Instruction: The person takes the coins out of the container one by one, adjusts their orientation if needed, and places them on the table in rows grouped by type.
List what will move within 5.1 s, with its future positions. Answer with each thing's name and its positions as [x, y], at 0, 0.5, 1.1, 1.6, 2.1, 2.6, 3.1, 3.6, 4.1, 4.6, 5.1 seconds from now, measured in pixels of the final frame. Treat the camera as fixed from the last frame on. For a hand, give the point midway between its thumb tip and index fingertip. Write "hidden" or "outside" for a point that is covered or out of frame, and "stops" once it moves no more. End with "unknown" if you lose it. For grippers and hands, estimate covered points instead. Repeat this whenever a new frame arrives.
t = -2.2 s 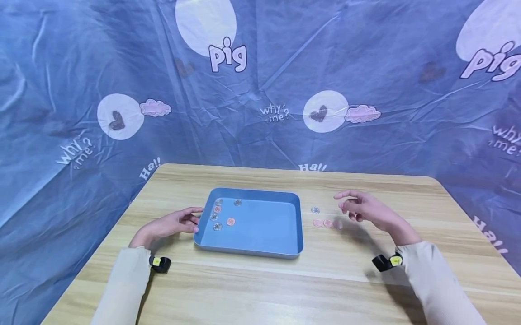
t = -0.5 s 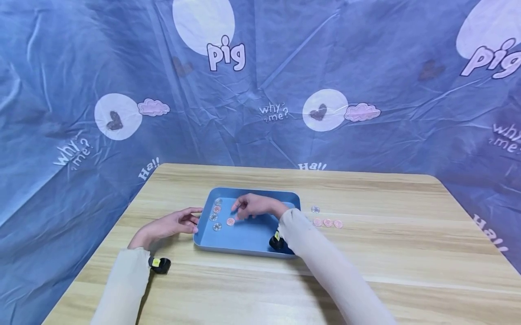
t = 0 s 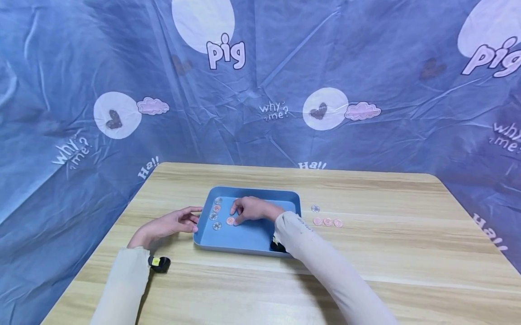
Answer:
copper coin: [230, 220] [230, 220] [230, 220] [231, 221] [235, 218] [236, 208] [260, 193] [302, 199] [335, 208] [348, 220] [350, 223]
right hand: [236, 222] [236, 222] [235, 222] [234, 225] [238, 220] [239, 209] [265, 193] [307, 200] [341, 209] [355, 223] [356, 226]

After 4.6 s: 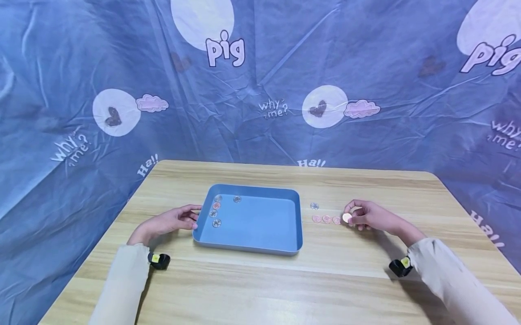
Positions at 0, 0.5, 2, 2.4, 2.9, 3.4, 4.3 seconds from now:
right hand: [354, 221] [354, 223] [350, 191] [320, 183] [279, 179] [241, 191] [218, 220]

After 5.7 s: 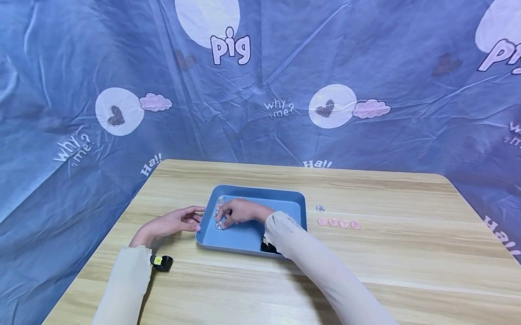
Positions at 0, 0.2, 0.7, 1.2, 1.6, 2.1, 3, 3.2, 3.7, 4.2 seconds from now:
silver coin: [220, 226] [220, 225] [222, 225] [226, 225] [231, 220] [235, 214] [281, 201] [295, 201] [320, 204] [330, 208]
right hand: [222, 227] [221, 227] [223, 228] [227, 228] [231, 222] [238, 214] [285, 202] [298, 201] [325, 204] [336, 210]

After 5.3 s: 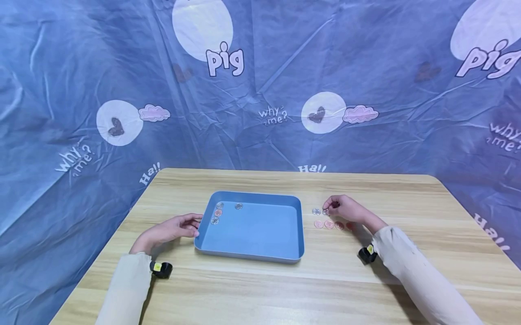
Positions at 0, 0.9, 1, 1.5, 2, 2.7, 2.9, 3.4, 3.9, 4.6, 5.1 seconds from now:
silver coin: [239, 206] [239, 206] [239, 206] [239, 206] [239, 206] [239, 206] [239, 206] [239, 206] [240, 211] [242, 215] [243, 220]
right hand: [333, 213] [329, 191] [325, 188] [295, 187] [259, 196] [244, 207] [244, 208] [242, 209] [242, 213] [245, 217] [246, 222]

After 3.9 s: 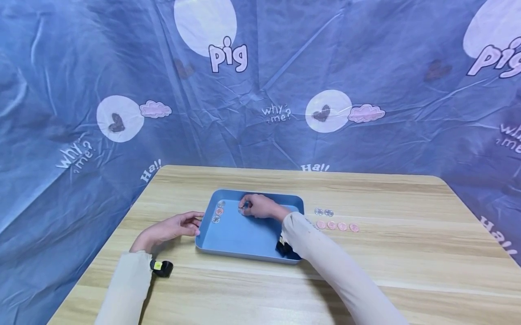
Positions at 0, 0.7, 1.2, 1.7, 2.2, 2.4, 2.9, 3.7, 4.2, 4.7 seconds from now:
silver coin: [242, 210] [243, 215] [244, 219] [244, 219] [245, 217] [246, 217] [257, 206] [317, 197] [344, 204] [342, 214]
right hand: [244, 212] [247, 217] [247, 221] [248, 221] [248, 218] [249, 218] [262, 207] [322, 199] [350, 206] [350, 216]

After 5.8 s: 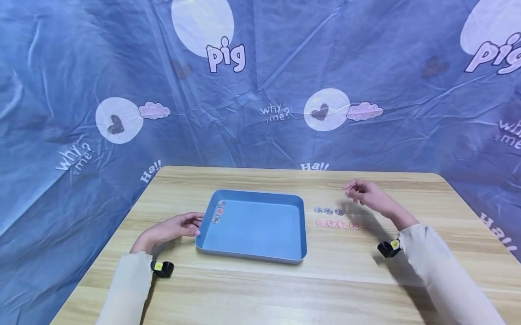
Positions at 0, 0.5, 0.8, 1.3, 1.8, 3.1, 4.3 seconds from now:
right hand: [352, 193] [315, 182] [283, 188] [237, 203] [224, 212] [219, 222] [226, 228]

